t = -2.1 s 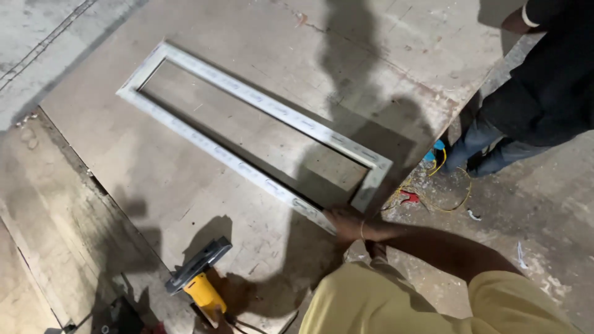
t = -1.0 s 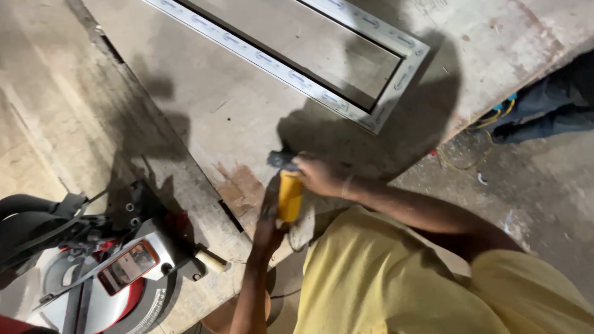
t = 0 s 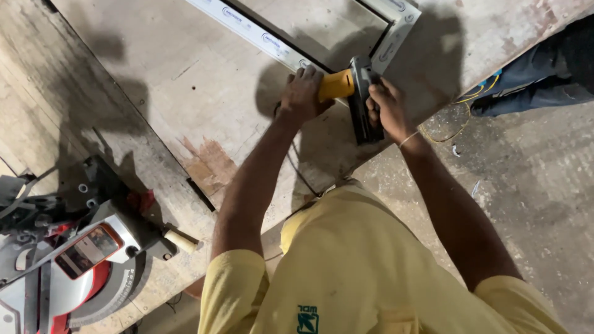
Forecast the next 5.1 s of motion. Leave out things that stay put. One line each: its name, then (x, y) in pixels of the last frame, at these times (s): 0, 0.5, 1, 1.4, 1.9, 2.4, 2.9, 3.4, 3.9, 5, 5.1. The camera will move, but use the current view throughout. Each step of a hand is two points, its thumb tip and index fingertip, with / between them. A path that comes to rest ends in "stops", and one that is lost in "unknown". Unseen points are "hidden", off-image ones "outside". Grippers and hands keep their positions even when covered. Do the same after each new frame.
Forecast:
yellow and black corner-cleaning power tool: (353, 88) (357, 91) (356, 87) (361, 112) (356, 94) (355, 83) (353, 93) (437, 153) (445, 116) (313, 156) (283, 153)
white rectangular window frame: (311, 19) (311, 19) (311, 19) (311, 19) (311, 19) (311, 19) (311, 19) (302, 56) (285, 91) (219, 153) (209, 158)
left hand: (331, 104)/(322, 75) (349, 107)/(346, 78) (347, 98)/(343, 73) (356, 136)/(351, 108) (338, 100)/(340, 85) (337, 86)/(339, 73) (346, 110)/(339, 83) (321, 85)/(283, 92) (281, 136)/(249, 131) (207, 184)/(206, 181) (215, 192)/(212, 191)
right hand: (372, 88)/(365, 80) (376, 79)/(372, 72) (371, 80)/(371, 82) (372, 80)/(370, 75) (369, 81)/(366, 77) (372, 81)/(369, 75) (365, 91)/(365, 87) (461, 154)/(458, 142) (476, 117)/(466, 99) (320, 163)/(312, 149) (286, 158)/(279, 144)

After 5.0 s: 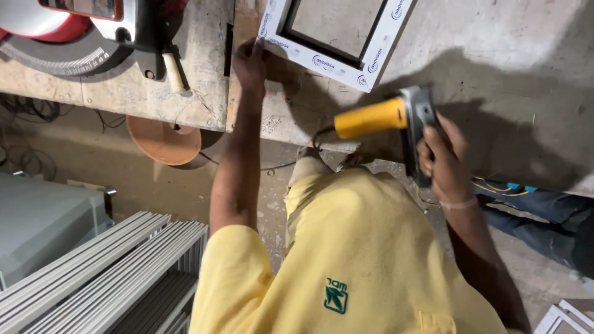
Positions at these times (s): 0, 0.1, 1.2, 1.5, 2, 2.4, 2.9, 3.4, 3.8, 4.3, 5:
yellow and black corner-cleaning power tool: (397, 119) (370, 91) (503, 185) (512, 180) (410, 89) (385, 64) (383, 68) (383, 82) (379, 71) (377, 64) (380, 72)
white rectangular window frame: (336, 28) (332, 20) (426, 14) (386, 16) (376, 16) (373, 21) (359, 36) stops
left hand: (261, 43)/(260, 40) (265, 58)/(259, 54) (421, 37)/(414, 22) (298, 46)/(306, 13) (351, 56)/(328, 41) (359, 64)/(326, 54) (379, 82)/(368, 48) (380, 97)/(373, 73) (370, 81)/(365, 56) (378, 71)/(364, 44) (380, 84)/(370, 58)
right hand: (428, 130)/(425, 112) (401, 96)/(400, 79) (536, 206)/(530, 206) (543, 200)/(541, 188) (444, 89)/(435, 76) (413, 52)/(406, 42) (406, 46)/(400, 38) (405, 47)/(399, 46) (402, 49)/(397, 52) stops

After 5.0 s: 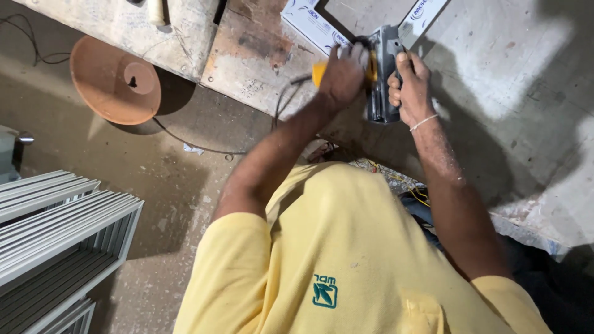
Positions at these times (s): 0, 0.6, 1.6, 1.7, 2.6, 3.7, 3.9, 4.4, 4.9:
yellow and black corner-cleaning power tool: (371, 71) (382, 105) (463, 206) (475, 210) (412, 270) (461, 79) (456, 79) stops
white rectangular window frame: (364, 17) (378, 24) outside (490, 8) (518, 116) (510, 38) (502, 37) (501, 46) (501, 46)
left hand: (366, 84)/(364, 56) (357, 30)/(335, 5) (378, 116)/(382, 66) (358, 113)/(365, 69) (416, 150)/(442, 149) (467, 57)/(432, 50) (459, 58)/(446, 43) (447, 99)/(455, 70) (445, 86)/(453, 70)
right hand: (401, 54)/(393, 56) (409, 118)/(404, 108) (472, 230)/(478, 225) (491, 229)/(481, 229) (420, 296)/(419, 289) (492, 89)/(481, 86) (488, 92)/(478, 86) (488, 86)/(476, 87) (486, 89)/(474, 89)

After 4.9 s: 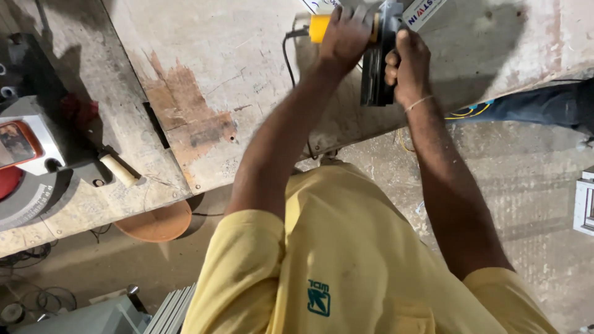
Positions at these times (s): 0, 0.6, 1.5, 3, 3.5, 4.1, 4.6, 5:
yellow and black corner-cleaning power tool: (373, 39) (371, 49) (373, 62) (417, 188) (436, 159) (397, 110) (302, 62) (305, 65)
white rectangular window frame: (371, 5) (371, 5) (371, 5) outside outside outside (255, 36) (259, 48)
left hand: (371, 44)/(366, 24) (371, 59)/(370, 26) (362, 77)/(374, 45) (346, 51)/(332, 56) (165, 55)/(108, 36) (297, 90)/(273, 59) (286, 79)/(257, 70) (295, 70)/(261, 69)
right hand: (402, 30)/(394, 33) (405, 29)/(397, 26) (408, 31)/(399, 31) (436, 199)/(437, 189) (450, 177)/(453, 164) (428, 115)/(420, 96) (316, 42)/(309, 36) (316, 42)/(312, 42)

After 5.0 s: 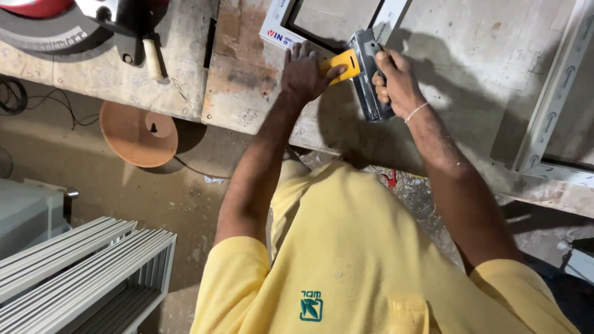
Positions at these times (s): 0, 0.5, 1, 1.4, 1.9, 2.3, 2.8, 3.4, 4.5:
yellow and black corner-cleaning power tool: (355, 68) (363, 94) (352, 65) (361, 91) (364, 98) (354, 70) (354, 64) (383, 126) (492, 121)
white rectangular window frame: (334, 20) (328, 29) (328, 29) (328, 29) (328, 29) (328, 29) (328, 29) (328, 29) outside
left hand: (344, 67)/(314, 51) (363, 120)/(353, 92) (356, 74)/(340, 41) (363, 112)/(352, 84) (366, 124)/(356, 94) (356, 82)/(338, 51) (350, 83)/(334, 52) (341, 134)/(330, 114) (518, 88)/(553, 45)
right hand: (379, 52)/(372, 52) (378, 53)/(372, 52) (376, 55)/(370, 54) (378, 57)/(373, 58) (378, 56)/(372, 54) (376, 56)/(371, 57) (377, 58)/(372, 50) (414, 132)/(407, 130) (579, 57)/(567, 53)

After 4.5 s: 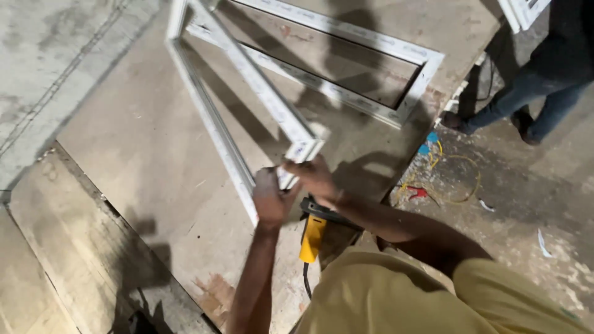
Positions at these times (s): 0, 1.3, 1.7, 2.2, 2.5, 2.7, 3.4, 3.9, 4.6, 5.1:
yellow and black corner-cleaning power tool: (316, 227) (316, 227) (316, 227) (316, 227) (316, 227) (316, 227) (382, 223) (422, 226) (335, 233) (304, 262)
white rectangular window frame: (243, 97) outside outside outside outside outside outside outside hidden hidden
white rectangular window frame: (320, 54) (320, 54) (351, 40) (272, 86) (231, 109) (233, 113) (231, 126) (220, 142) (257, 217) (257, 217)
left hand: (303, 183)/(280, 169) (298, 200)/(283, 190) (270, 254)/(259, 250) (271, 262)/(261, 259) (279, 265)/(271, 260) (288, 264)/(279, 260) (359, 159)/(345, 139) (362, 185)/(348, 166) (320, 253)/(316, 249) (328, 277)/(319, 273)
right hand: (286, 165)/(287, 163) (455, 68)/(442, 69) (375, 111)/(371, 93) (318, 156)/(307, 131) (321, 131)/(311, 116) (335, 145)/(342, 140) (406, 228)/(413, 234) (450, 235)/(457, 236) (375, 203)/(375, 207) (336, 219)/(336, 221)

